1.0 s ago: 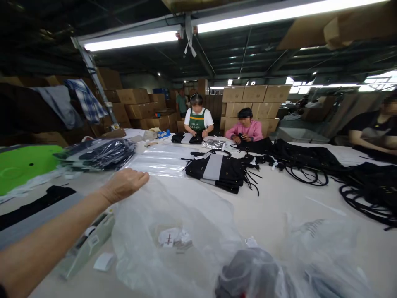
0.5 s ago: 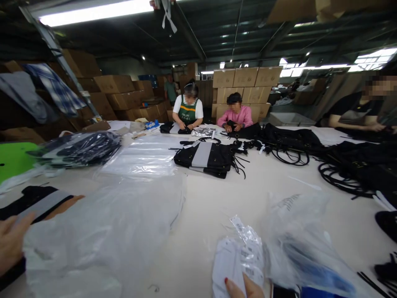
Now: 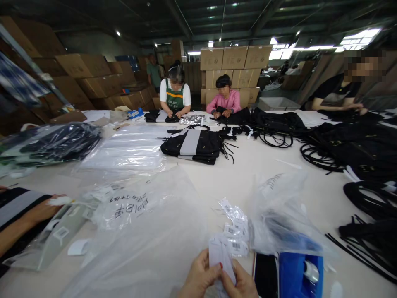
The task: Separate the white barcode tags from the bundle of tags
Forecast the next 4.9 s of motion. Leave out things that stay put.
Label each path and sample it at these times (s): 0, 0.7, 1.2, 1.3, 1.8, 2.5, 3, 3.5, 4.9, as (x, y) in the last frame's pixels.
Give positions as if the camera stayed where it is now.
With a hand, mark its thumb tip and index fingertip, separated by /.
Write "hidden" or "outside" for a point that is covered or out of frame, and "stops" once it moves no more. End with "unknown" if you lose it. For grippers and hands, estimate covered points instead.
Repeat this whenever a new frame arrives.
bundle of white tags: (221, 261) (206, 264) (175, 257) (165, 249) (172, 280) (181, 285) (162, 294) (174, 288) (174, 291)
white tag in clear sleeve with red mark: hidden hidden (216, 270) (215, 270) (192, 265) (193, 262) hidden hidden hidden
left hand: (223, 265)/(222, 250) (203, 249)/(202, 247) (178, 244)/(176, 239) (170, 235)/(168, 231) (173, 259)/(171, 256) (178, 267)/(180, 263) (162, 279)/(162, 273) (172, 274)/(174, 269) (171, 276)/(172, 272)
right hand: (218, 267)/(215, 266) (212, 275)/(214, 270) (213, 268)/(216, 269) (213, 268)/(218, 269) (202, 261)/(204, 263) outside (205, 272)/(208, 273) outside outside

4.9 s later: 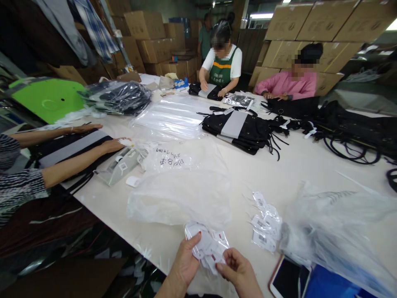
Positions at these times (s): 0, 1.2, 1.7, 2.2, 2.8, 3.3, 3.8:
bundle of white tags: (205, 245) (198, 248) (202, 259) (206, 265) (199, 271) (206, 289) (195, 284)
white tag in clear sleeve: (215, 257) (221, 243) (230, 245) (230, 245) hidden hidden hidden
white tag in clear sleeve with red mark: hidden hidden (213, 249) (215, 238) stops
plain white tag: hidden hidden hidden hidden hidden (215, 259) (225, 243)
left hand: (203, 233)/(203, 230) (201, 238)/(202, 234) (207, 247)/(210, 245) (216, 254)/(215, 248) (205, 250)/(204, 254) (214, 275)/(211, 266) (201, 262)/(198, 260)
right hand: (218, 262)/(224, 264) (224, 253)/(227, 253) (219, 251)/(222, 263) (217, 253)/(221, 253) (227, 243)/(230, 246) (223, 247)/(225, 256) (233, 237)/(235, 243)

